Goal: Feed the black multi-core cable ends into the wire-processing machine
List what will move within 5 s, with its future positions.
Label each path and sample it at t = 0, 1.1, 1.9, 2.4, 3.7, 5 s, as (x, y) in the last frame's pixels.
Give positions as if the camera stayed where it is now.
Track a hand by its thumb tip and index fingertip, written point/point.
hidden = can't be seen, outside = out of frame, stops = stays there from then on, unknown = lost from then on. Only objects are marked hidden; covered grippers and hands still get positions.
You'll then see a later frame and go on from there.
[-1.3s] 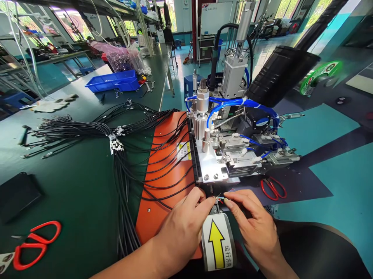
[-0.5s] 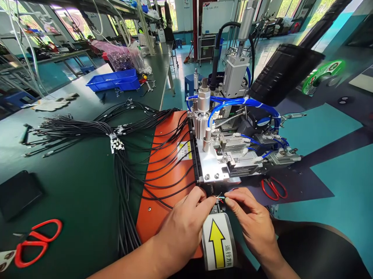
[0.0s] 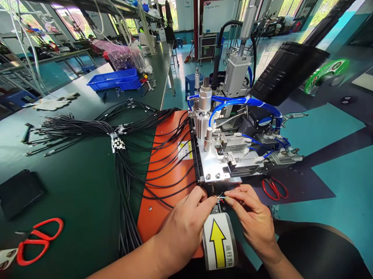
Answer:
right hand: (228, 200)/(225, 196) (230, 205)/(224, 198) (235, 212)/(227, 200) (234, 210)/(227, 200) (227, 197)/(226, 202) (224, 194)/(223, 204)

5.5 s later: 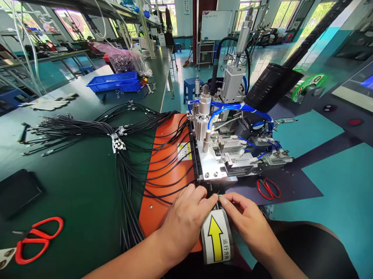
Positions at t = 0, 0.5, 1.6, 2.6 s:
left hand: (209, 209)/(217, 199) (210, 209)/(218, 201) (208, 208)/(215, 204) (196, 204)/(203, 205)
right hand: (222, 199)/(217, 202) (221, 198)/(221, 207) (221, 192)/(219, 198) (220, 190)/(221, 202)

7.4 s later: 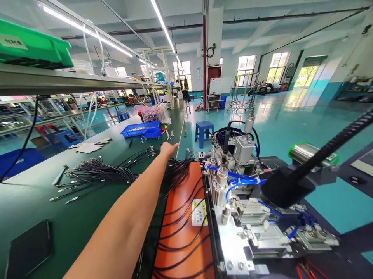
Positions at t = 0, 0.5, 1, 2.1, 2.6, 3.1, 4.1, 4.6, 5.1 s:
large bundle of black cables: (129, 177) (129, 177) outside hidden outside outside outside stops
left hand: (178, 142)/(176, 143) (142, 245)/(135, 233) outside outside outside outside outside/(171, 278) outside outside

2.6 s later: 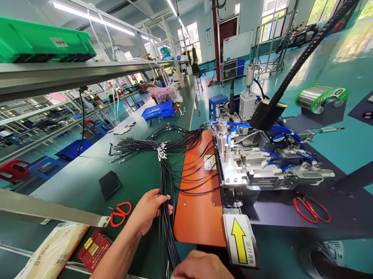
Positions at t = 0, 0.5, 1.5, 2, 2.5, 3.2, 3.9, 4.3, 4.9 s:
large bundle of black cables: (166, 198) (165, 196) (172, 185) stops
small bunch of black cables with stripped ends: hidden hidden (207, 203) (193, 197) (192, 200) (193, 204) stops
left hand: (170, 195)/(167, 194) (173, 192)/(167, 192) (191, 203)/(189, 188) (219, 211)/(222, 216) (222, 216)/(222, 222) (233, 215)/(235, 223) (233, 215)/(232, 227) (235, 221)/(231, 230) (234, 219)/(232, 228)

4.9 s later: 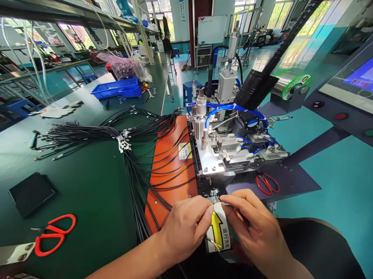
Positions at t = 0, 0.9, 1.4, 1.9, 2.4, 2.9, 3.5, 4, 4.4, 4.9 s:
left hand: (212, 211)/(209, 219) (211, 208)/(207, 221) (212, 213)/(211, 219) (213, 215)/(215, 215) (212, 212)/(214, 214) (211, 213)/(215, 215) (212, 218)/(218, 212) (213, 220)/(220, 214) (212, 218)/(218, 216) (211, 218)/(215, 215)
right hand: (229, 211)/(221, 202) (221, 208)/(217, 207) (230, 202)/(227, 202) (224, 205)/(224, 212) (234, 206)/(231, 209) (230, 211)/(225, 214) (227, 207)/(227, 217) (226, 209)/(225, 218) (225, 210)/(224, 219) (222, 217)/(221, 215)

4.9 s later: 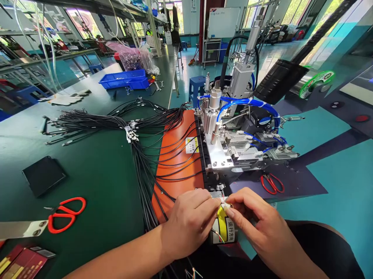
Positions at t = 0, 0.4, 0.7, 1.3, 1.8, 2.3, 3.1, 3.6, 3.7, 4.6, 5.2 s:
left hand: (218, 210)/(222, 208) (220, 211)/(221, 208) (218, 209)/(219, 210) (218, 208)/(219, 206) (217, 208)/(221, 205) (218, 207)/(221, 207) (220, 210)/(226, 208) (220, 211)/(229, 206) (221, 212)/(229, 206) (210, 209)/(222, 208) (216, 206)/(226, 196)
right hand: (230, 210)/(228, 209) (228, 205)/(229, 212) (227, 204)/(228, 210) (226, 201)/(222, 202) (226, 200)/(219, 198) (229, 198)/(222, 200) (235, 198)/(232, 209) (237, 202)/(235, 212) (237, 202)/(236, 212) (234, 200)/(233, 211) (232, 194)/(231, 200)

